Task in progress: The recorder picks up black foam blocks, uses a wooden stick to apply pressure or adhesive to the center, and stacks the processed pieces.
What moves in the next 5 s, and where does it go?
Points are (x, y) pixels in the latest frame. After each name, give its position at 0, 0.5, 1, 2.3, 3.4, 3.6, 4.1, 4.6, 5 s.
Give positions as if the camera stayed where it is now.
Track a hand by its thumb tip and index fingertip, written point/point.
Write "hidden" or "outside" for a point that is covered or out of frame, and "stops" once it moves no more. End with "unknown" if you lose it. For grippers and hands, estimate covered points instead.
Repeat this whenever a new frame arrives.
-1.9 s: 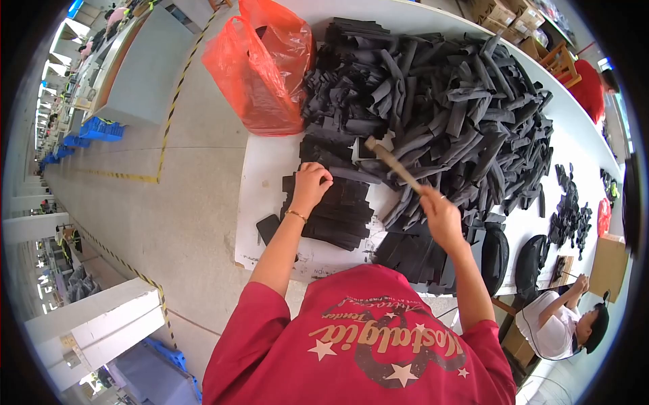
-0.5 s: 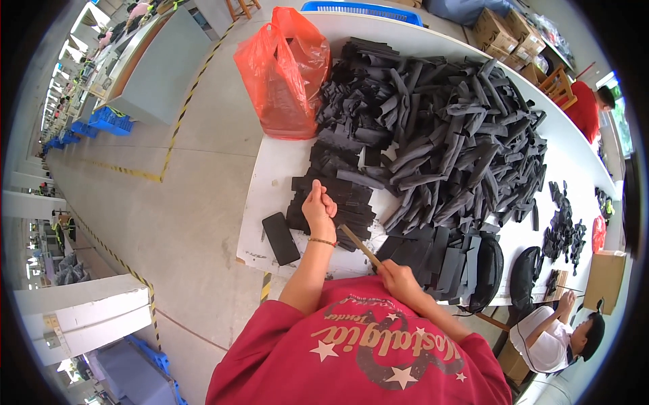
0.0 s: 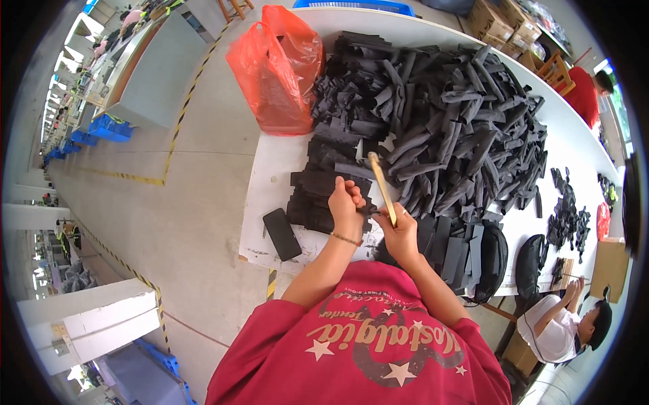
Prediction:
wooden stick: (383, 189) (463, 139) (424, 141) (364, 221) (456, 152) (561, 138) (411, 177) (376, 201) (368, 201)
black fabric sleeve: (367, 208) (410, 197) hidden hidden hidden hidden hidden hidden hidden
black fabric sleeve: hidden hidden (339, 186) (347, 199) (421, 211) (509, 158) hidden hidden hidden
left hand: (335, 175)/(349, 181) (398, 219)/(395, 234) (335, 181)/(333, 178) (335, 175)/(343, 178) (414, 216)/(410, 235) (368, 216)/(368, 222) (336, 181)/(335, 179) (338, 182)/(339, 180) (355, 183)/(351, 172)
right hand: (378, 215)/(383, 212) (432, 169)/(429, 173) (438, 176)/(440, 172) (371, 233)/(373, 233) (435, 190)/(434, 197) (536, 147)/(525, 157) (444, 197)/(444, 188) (405, 218)/(404, 211) (377, 215)/(378, 204)

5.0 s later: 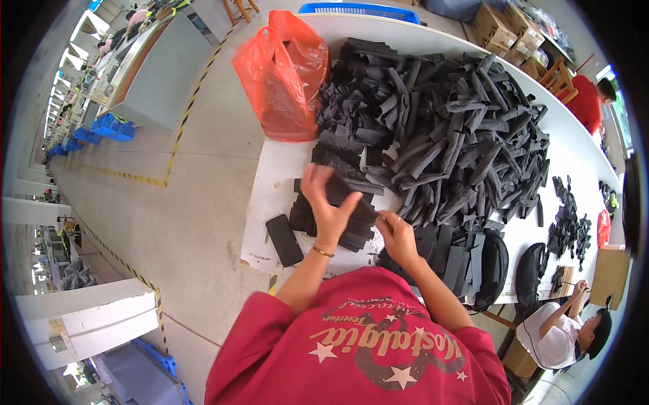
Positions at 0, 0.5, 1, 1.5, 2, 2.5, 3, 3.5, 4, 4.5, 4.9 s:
wooden stick: (371, 210) (363, 234) (396, 253) (391, 287) (351, 286) (537, 141) (408, 188) (418, 219) (395, 227) (373, 234) (357, 186)
black fabric sleeve: (348, 196) (335, 203) (329, 190) (349, 194) (362, 268) (500, 168) hidden hidden hidden hidden hidden
black fabric sleeve: hidden hidden hidden hidden hidden hidden hidden (352, 197) (390, 224) (357, 212) (361, 196)
left hand: (358, 192)/(355, 181) (329, 179)/(338, 181) (312, 167)/(330, 171) (336, 160)/(337, 169) (326, 185)/(339, 188) (365, 214)/(363, 211) (336, 197)/(331, 193) (350, 199)/(346, 197) (379, 216)/(376, 205) (344, 188)/(351, 190) (360, 189)/(365, 192)
right hand: (379, 223)/(381, 213) (375, 253)/(379, 254) (419, 286)/(422, 284) (414, 302)/(416, 294) (386, 294)/(388, 286) (520, 181)/(519, 184) (442, 207)/(442, 201) (444, 237)/(443, 230) (407, 235)/(403, 225) (377, 242)/(380, 242) (375, 229)/(378, 231)

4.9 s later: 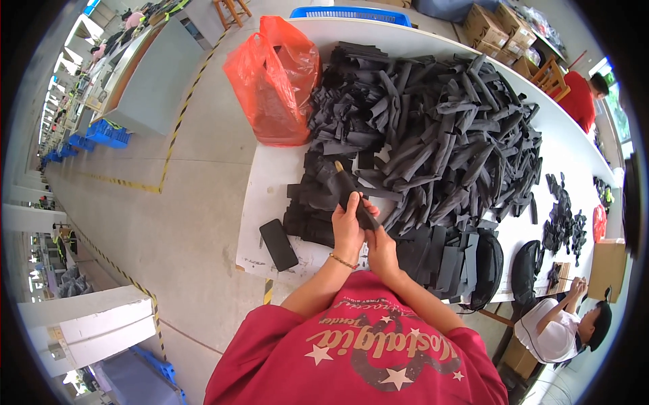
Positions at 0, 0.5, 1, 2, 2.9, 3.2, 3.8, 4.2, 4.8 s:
wooden stick: (351, 189) (378, 255) (386, 249) (406, 197) (390, 167) (389, 166) (407, 188) (440, 167) (409, 204)
black fabric sleeve: (355, 199) (352, 212) (357, 206) (369, 220) (371, 191) (367, 186) (339, 190) (382, 198) hidden
left hand: (354, 192)/(359, 195) (342, 185)/(349, 195) (343, 187)/(357, 197) (363, 202)/(366, 208) (370, 177)/(372, 181) (377, 184)/(375, 187) (348, 182)/(346, 187) (342, 178)/(348, 192) (339, 195)/(338, 191)
right hand: (370, 232)/(372, 234) (394, 281)/(398, 280) (404, 279)/(408, 279) (405, 231)/(411, 230) (387, 204)/(392, 200) (387, 204)/(391, 205) (382, 228)/(387, 228) (422, 206)/(420, 208) (439, 224)/(437, 215)

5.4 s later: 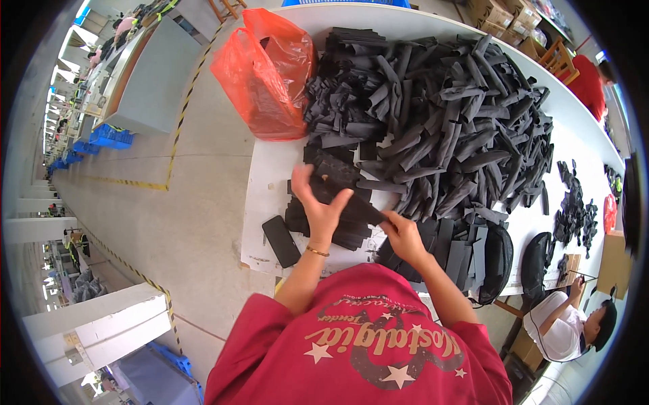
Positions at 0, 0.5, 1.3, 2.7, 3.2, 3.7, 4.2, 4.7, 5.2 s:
wooden stick: (388, 222) (369, 241) (396, 182) hidden (365, 240) (379, 185) (513, 154) (415, 179) (386, 202)
black fabric sleeve: (351, 204) (342, 211) (402, 215) hidden hidden hidden hidden hidden hidden
black fabric sleeve: hidden hidden hidden (344, 203) (328, 206) (369, 217) (446, 209) hidden hidden
black fabric sleeve: hidden hidden hidden hidden hidden hidden hidden (346, 189) (372, 199)
left hand: (350, 190)/(342, 179) (328, 182)/(336, 193) (407, 225)/(406, 229) (341, 189)/(326, 175) (318, 181)/(327, 190) (348, 188)/(356, 191) (415, 241)/(407, 254) (348, 183)/(347, 181) (368, 197)/(367, 191)
right hand: (383, 225)/(382, 215) (378, 254)/(380, 252) (409, 210)/(411, 215) (378, 222)/(376, 211) (383, 262)/(387, 262) (384, 222)/(389, 220) (492, 183)/(487, 187) (451, 200)/(450, 191) (397, 213)/(397, 205)

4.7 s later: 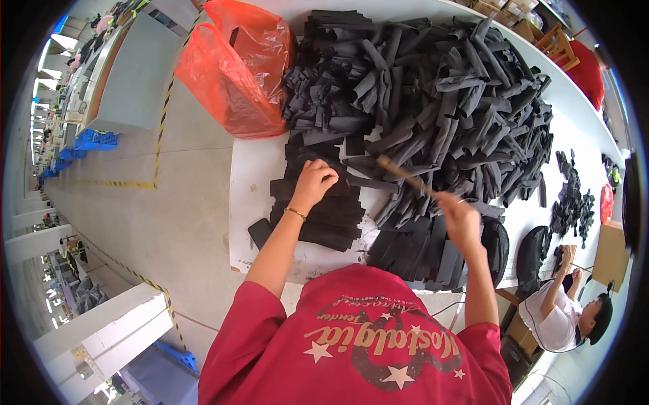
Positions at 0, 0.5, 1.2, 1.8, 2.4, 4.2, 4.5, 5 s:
wooden stick: (408, 178) (377, 202) (382, 231) (386, 257) (453, 160) (407, 193) (399, 208) (327, 195)
black fabric sleeve: (335, 186) (361, 202) (336, 194) (345, 216) (413, 220) hidden hidden hidden
black fabric sleeve: hidden hidden hidden hidden hidden (345, 187) (347, 194) (336, 207)
left hand: (337, 180)/(335, 178) (357, 199)/(356, 193) (338, 195)/(349, 195) (319, 178)/(327, 185) (403, 228)/(399, 246) (333, 192)/(328, 184) (334, 199)/(333, 190) (342, 208)/(352, 203)
right hand: (447, 201)/(446, 191) (389, 215)/(388, 206) (364, 231)/(368, 228) (400, 283)/(412, 278) (428, 201)/(429, 214) (442, 217)/(442, 208) (436, 223)/(435, 214) (368, 235)/(365, 222)

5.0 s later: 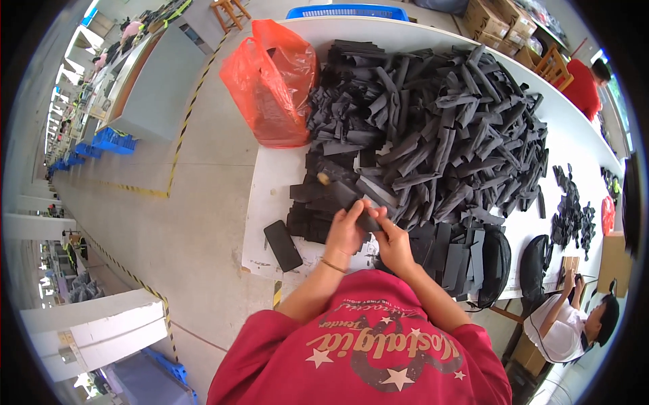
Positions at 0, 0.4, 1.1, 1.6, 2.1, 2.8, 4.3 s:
wooden stick: (343, 193) (376, 228) (388, 247) (378, 212) (460, 169) (452, 155) (391, 257)
black fabric sleeve: (351, 202) (361, 207) (371, 215) (362, 216) (426, 221) hidden hidden
black fabric sleeve: hidden hidden hidden hidden hidden (350, 197) (354, 215)
left hand: (357, 200)/(365, 198) (351, 184)/(359, 186) (348, 189)/(364, 195) (333, 184)/(341, 191) (419, 234)/(414, 247) (350, 195)/(349, 191) (320, 166)/(331, 170)
right hand: (378, 231)/(375, 219) (379, 239)/(380, 239) (399, 267)/(402, 267) (389, 254)/(399, 240) (440, 207)/(439, 214) (465, 189)/(467, 184) (401, 279)/(408, 277)

